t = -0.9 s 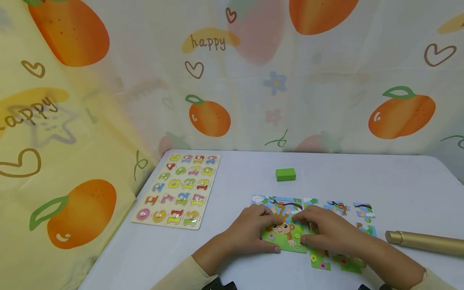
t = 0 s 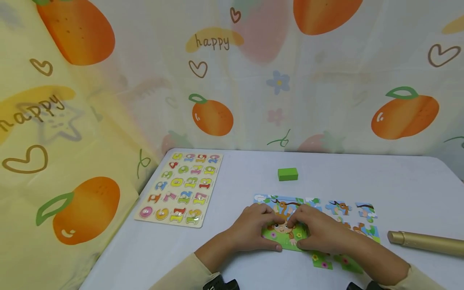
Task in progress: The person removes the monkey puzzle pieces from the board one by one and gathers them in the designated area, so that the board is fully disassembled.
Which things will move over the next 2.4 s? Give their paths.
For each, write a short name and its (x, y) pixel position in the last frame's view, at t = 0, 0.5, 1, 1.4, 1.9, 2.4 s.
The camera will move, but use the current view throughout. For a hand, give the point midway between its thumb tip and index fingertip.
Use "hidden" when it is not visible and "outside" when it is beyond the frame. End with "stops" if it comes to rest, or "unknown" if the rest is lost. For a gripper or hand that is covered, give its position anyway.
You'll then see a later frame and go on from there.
green monkey puzzle corner piece: (296, 238) (296, 236) (303, 236) (324, 239) (350, 249) (378, 261)
right hand: (287, 236) (288, 231) (296, 231) (317, 236) (344, 246) (372, 256)

